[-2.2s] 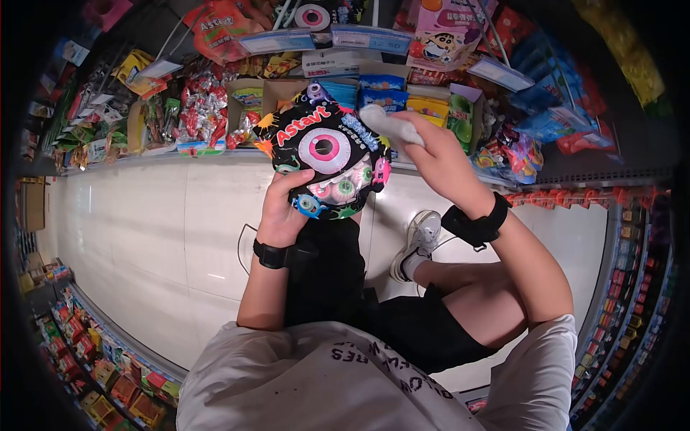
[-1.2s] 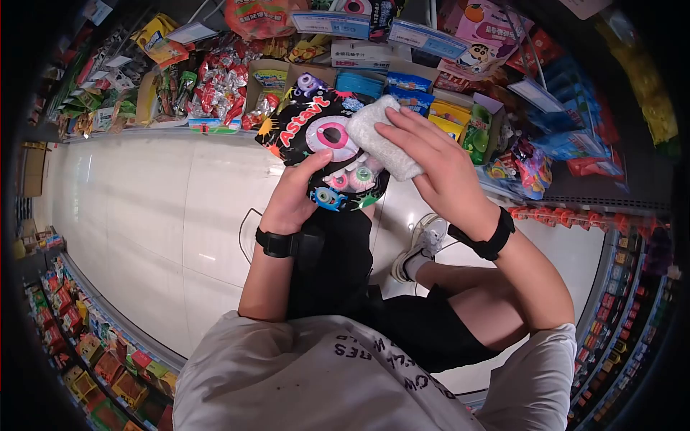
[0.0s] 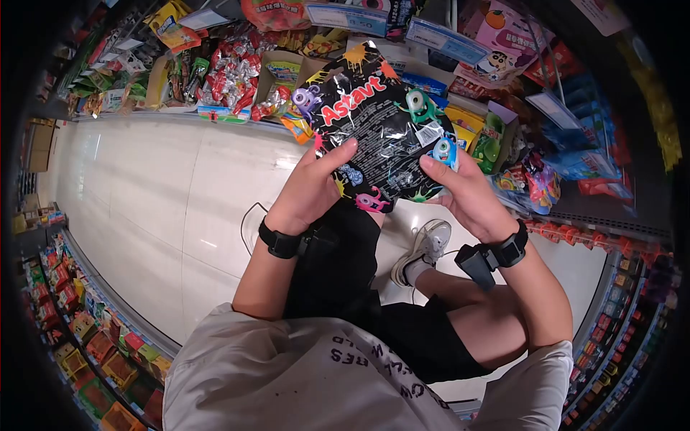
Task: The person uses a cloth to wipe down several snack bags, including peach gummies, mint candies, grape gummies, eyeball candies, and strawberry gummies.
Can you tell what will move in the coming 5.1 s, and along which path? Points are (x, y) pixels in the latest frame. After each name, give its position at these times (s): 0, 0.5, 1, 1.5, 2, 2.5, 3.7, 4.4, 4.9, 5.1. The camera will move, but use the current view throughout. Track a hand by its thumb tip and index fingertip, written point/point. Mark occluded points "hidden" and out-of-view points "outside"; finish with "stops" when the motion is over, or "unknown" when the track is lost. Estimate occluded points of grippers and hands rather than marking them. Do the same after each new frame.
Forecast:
black eyeball candy bag: (376, 129) (370, 138) (392, 169) (373, 146) (347, 140) (324, 100) (342, 141) (310, 127) (338, 121) (350, 128)
white cloth: hidden (471, 128) (429, 133) (370, 153) (424, 117) (344, 180) (355, 123) (403, 155) (344, 212) (323, 235)
left hand: (350, 138)/(364, 126) (336, 135)/(352, 127) (346, 149)/(386, 147) (309, 128)/(366, 125) (260, 100)/(329, 93) (237, 74)/(307, 63) (290, 116)/(351, 108) (244, 125)/(291, 101) (281, 124)/(327, 107) (281, 131)/(327, 114)
right hand: (426, 159)/(415, 146) (471, 160)/(463, 119) (455, 168)/(423, 123) (408, 189)/(361, 177) (466, 160)/(427, 106) (390, 213)/(344, 210) (387, 150)/(341, 120) (432, 177)/(387, 144) (375, 241)/(336, 230) (351, 279)/(320, 272)

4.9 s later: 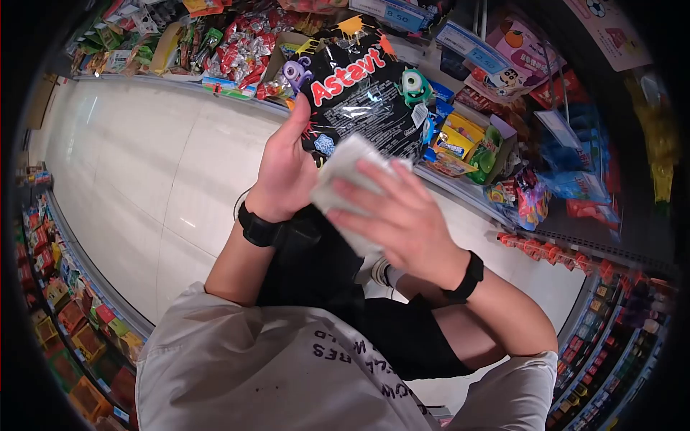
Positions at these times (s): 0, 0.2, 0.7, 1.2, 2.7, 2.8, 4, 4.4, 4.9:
black eyeball candy bag: (359, 102) (372, 111) (360, 141) (344, 132) (345, 102) (352, 108) (360, 58) (364, 52) (371, 49)
white cloth: (354, 192) (328, 213) (423, 126) (379, 125) (442, 107) (388, 112) (381, 138) (385, 136) (414, 119)
left hand: (303, 96)/(350, 88) (303, 101)/(351, 94) (312, 119)/(367, 118) (296, 106)/(348, 100) (313, 105)/(333, 100) (325, 110)/(345, 105) (328, 42)/(334, 54) (333, 35)/(341, 47) (340, 30)/(345, 36)
right hand: (380, 225)/(345, 209) (351, 262)/(322, 251) (413, 164)/(388, 138) (412, 155)/(372, 119) (441, 124)/(439, 97) (411, 145)/(385, 102) (414, 162)/(381, 128) (414, 162)/(382, 130) (452, 149)/(418, 111)

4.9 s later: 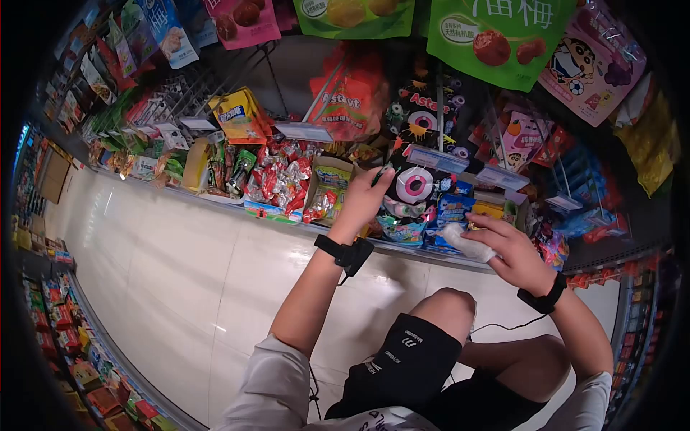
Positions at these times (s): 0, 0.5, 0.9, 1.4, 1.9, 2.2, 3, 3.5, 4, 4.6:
black eyeball candy bag: (416, 181) (425, 133) (429, 127) stops
white cloth: (467, 241) (491, 249) (465, 260) (478, 252) (396, 207) (374, 168) (403, 195) (414, 222) (414, 232) (412, 219)
red strawberry gummy bag: (347, 108) (347, 108) (347, 108) (347, 108) (344, 107) (345, 109) (363, 139) (354, 172) (345, 176) (390, 184)
left hand: (392, 171)/(391, 171) (395, 130)/(391, 134) (407, 136)/(410, 133) (354, 159)/(347, 155) (340, 118)/(329, 107) (342, 123)/(329, 102) (349, 147)/(338, 136) (337, 184)/(329, 174) (329, 196)/(318, 179) (374, 217)/(362, 190)
right hand: (495, 255)/(470, 236) (500, 252)/(491, 242) (473, 264)/(466, 257) (477, 256)/(468, 249) (408, 199)/(397, 183) (385, 171)/(380, 155) (410, 195)/(402, 183) (424, 215)/(407, 204) (424, 222)/(406, 217) (422, 206)/(408, 201)

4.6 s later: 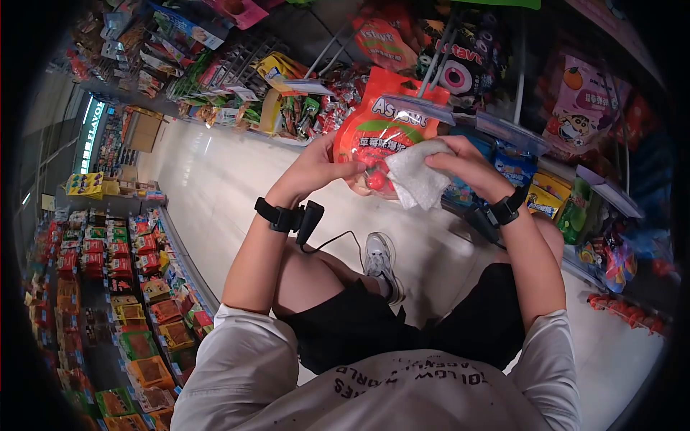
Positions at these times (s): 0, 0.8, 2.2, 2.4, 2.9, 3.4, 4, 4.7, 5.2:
white cloth: (417, 173) (428, 178) (440, 156) (432, 134) (411, 152) (392, 154) (454, 124) (417, 139) (418, 141)
red strawberry gummy bag: (386, 134) (398, 144) (393, 166) (399, 168) (415, 161) (408, 150) (412, 160) (395, 143) (406, 145)
left hand: (364, 167)/(364, 139) (375, 175)/(380, 150) (385, 135)/(393, 140) (391, 132)/(403, 141) (392, 119)/(420, 128) (366, 100)/(413, 112) (388, 110)/(421, 120) (363, 108)/(399, 115) (381, 106)/(417, 116)
right hand: (428, 160)/(418, 154) (435, 162)/(426, 156) (452, 143)/(447, 137) (442, 154)/(430, 121) (419, 170)/(407, 127) (400, 191)/(381, 157) (447, 132)/(446, 122) (434, 162)/(422, 135) (430, 162)/(418, 135)

